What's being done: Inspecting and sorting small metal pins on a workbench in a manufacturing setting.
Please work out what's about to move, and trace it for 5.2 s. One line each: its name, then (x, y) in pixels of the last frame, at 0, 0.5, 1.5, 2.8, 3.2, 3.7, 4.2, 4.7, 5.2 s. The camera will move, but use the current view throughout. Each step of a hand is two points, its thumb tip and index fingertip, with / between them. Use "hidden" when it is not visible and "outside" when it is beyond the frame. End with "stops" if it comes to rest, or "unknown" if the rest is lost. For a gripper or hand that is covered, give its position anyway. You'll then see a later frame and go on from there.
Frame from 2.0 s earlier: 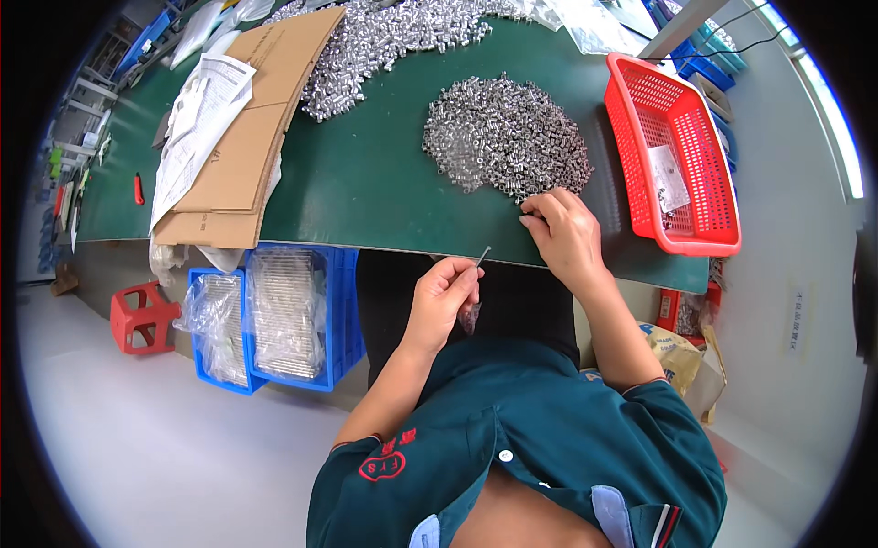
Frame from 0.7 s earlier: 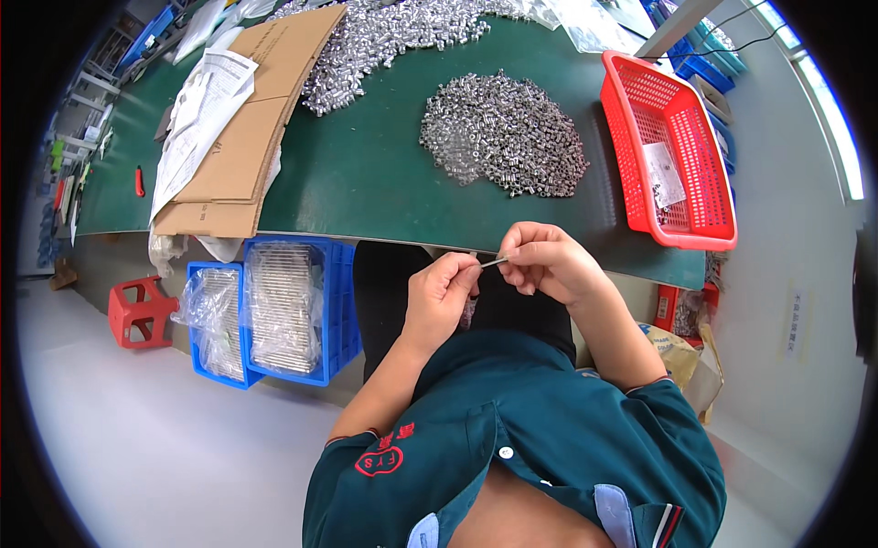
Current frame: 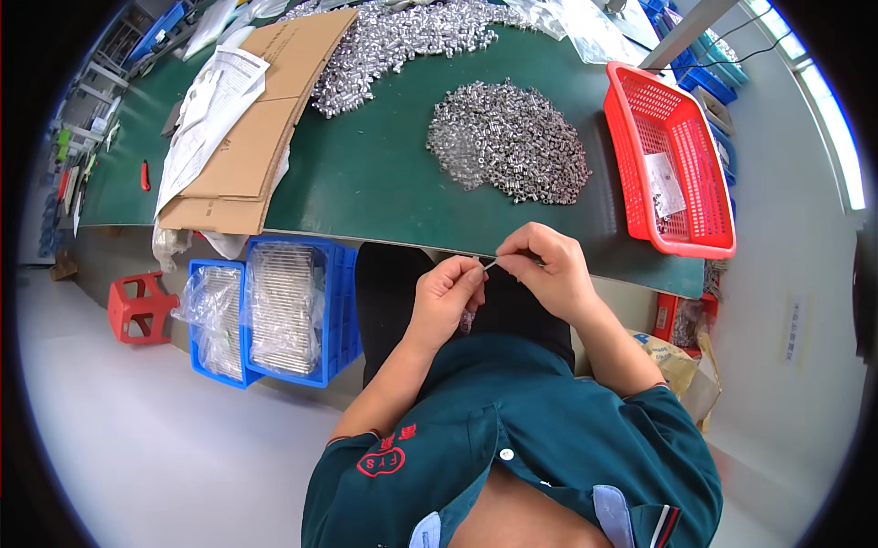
right hand: (507, 258)/(508, 250) (510, 266)/(508, 248) (531, 219)/(532, 208) (512, 249)/(508, 245) (513, 244)/(503, 250) (530, 209)/(528, 195) (520, 211)/(521, 203) (513, 222)/(514, 220) (510, 241)/(508, 242)

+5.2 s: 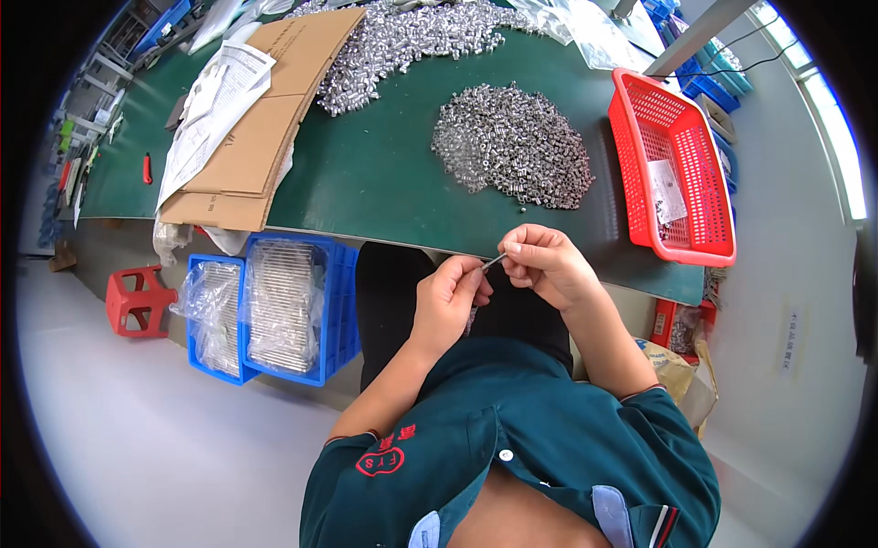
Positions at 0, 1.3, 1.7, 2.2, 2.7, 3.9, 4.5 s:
small metal sleeve: (523, 210) (523, 210) (522, 210) (511, 237) (507, 255) hidden hidden
right hand: (512, 244)/(510, 246) (498, 263)/(495, 249) (531, 219)/(530, 207) (520, 234)/(521, 236) (516, 245)/(517, 250) (513, 265)/(513, 257) (512, 270)/(514, 259)

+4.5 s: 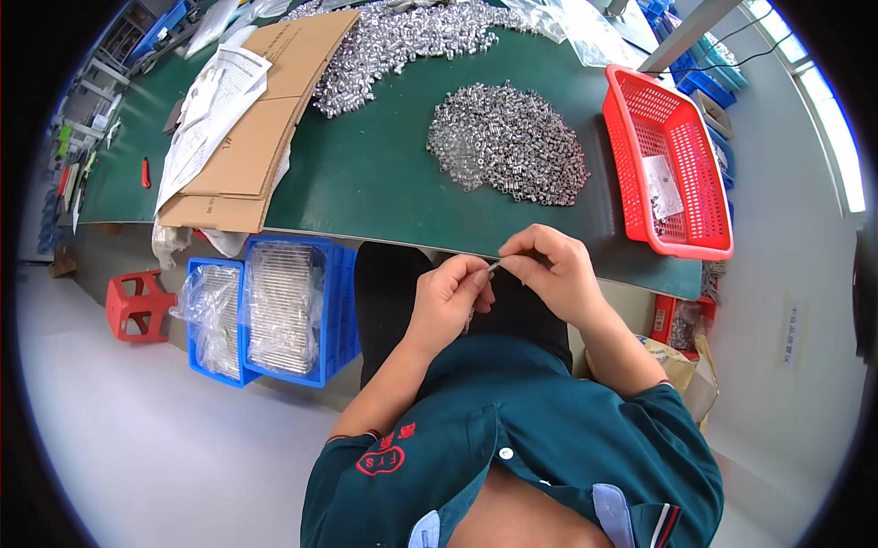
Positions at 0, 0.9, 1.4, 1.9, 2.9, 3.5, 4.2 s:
right hand: (509, 267)/(511, 256) (516, 251)/(505, 250) (519, 244)/(508, 250) (515, 245)/(514, 248) (527, 229)/(527, 216) (526, 209)/(531, 199) (510, 263)/(516, 255)

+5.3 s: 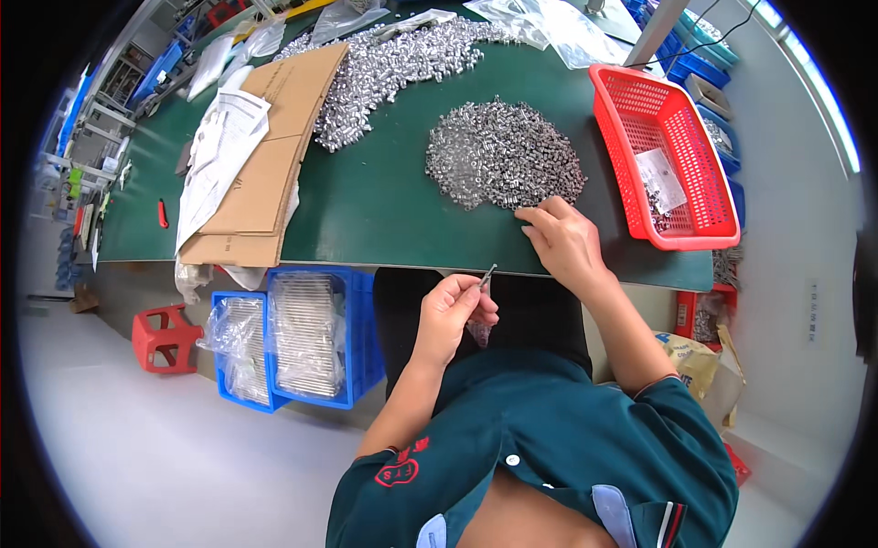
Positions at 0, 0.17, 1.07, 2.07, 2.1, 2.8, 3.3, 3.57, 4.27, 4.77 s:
right hand: (531, 229)/(525, 213) (533, 233)/(529, 222) (514, 264)/(509, 259) (527, 217)/(521, 205) (527, 217)/(521, 206) (523, 238)/(521, 229) (514, 264)/(512, 259) (516, 275)/(514, 268) (531, 216)/(525, 202) (526, 226)/(528, 219)

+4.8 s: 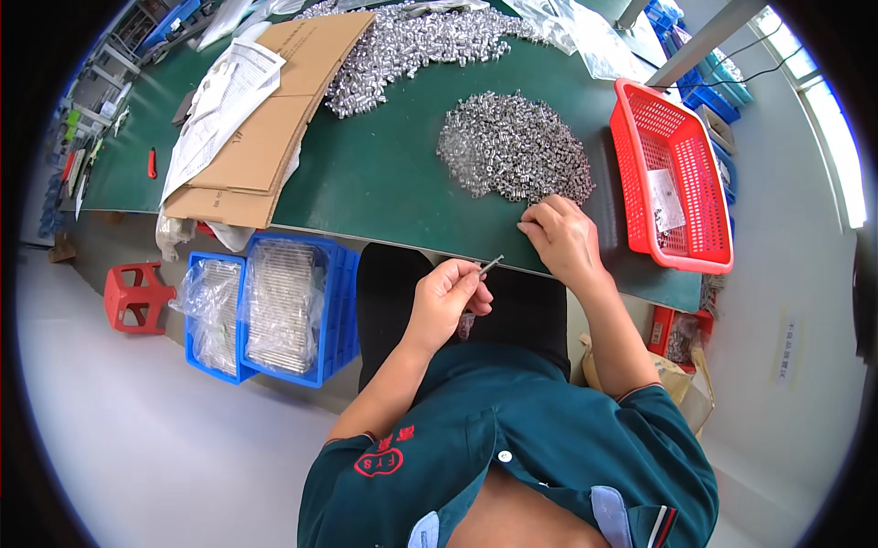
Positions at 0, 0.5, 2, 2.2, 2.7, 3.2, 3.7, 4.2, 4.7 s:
thin metal rod: (491, 264) (495, 265) (516, 255) (572, 220) (673, 201) (665, 199) (645, 210) (479, 258) (480, 266)
left hand: (475, 273)/(482, 276) (478, 273)/(486, 274) (499, 253)/(508, 256) (553, 215)/(563, 216) (673, 191)/(674, 190) (660, 186)/(660, 186) (629, 214)/(628, 207) (475, 274)/(477, 274) (474, 282)/(475, 281)
right hand: (529, 224)/(533, 218) (513, 249)/(512, 254) (534, 254)/(536, 245) (591, 228)/(596, 220) (669, 216)/(676, 209) (666, 214)/(674, 201) (664, 214)/(670, 210) (544, 225)/(546, 210) (534, 223)/(538, 215)

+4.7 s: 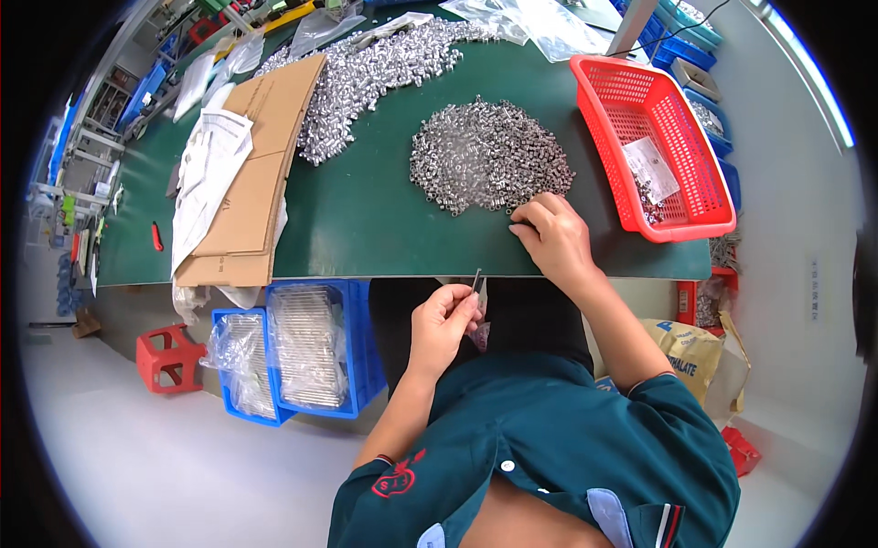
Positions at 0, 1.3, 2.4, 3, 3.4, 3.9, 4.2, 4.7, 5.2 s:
thin metal rod: (476, 279) (492, 282) (491, 273) (493, 276) (499, 283) (497, 286) (497, 287) (481, 274) (471, 272)
left hand: (473, 297)/(475, 295) (485, 293)/(490, 293) (484, 289)/(487, 285) (485, 290)/(488, 289) (489, 294)/(494, 295) (485, 293)/(491, 295) (486, 294)/(491, 296) (481, 287)/(488, 287) (469, 287)/(476, 285)
right hand: (520, 225)/(523, 218) (505, 273)/(503, 264) (519, 235)/(522, 227) (507, 266)/(510, 259) (509, 273)/(510, 269) (510, 272)/(507, 277) (510, 272)/(507, 277) (495, 276)/(492, 263) (502, 213)/(498, 204)

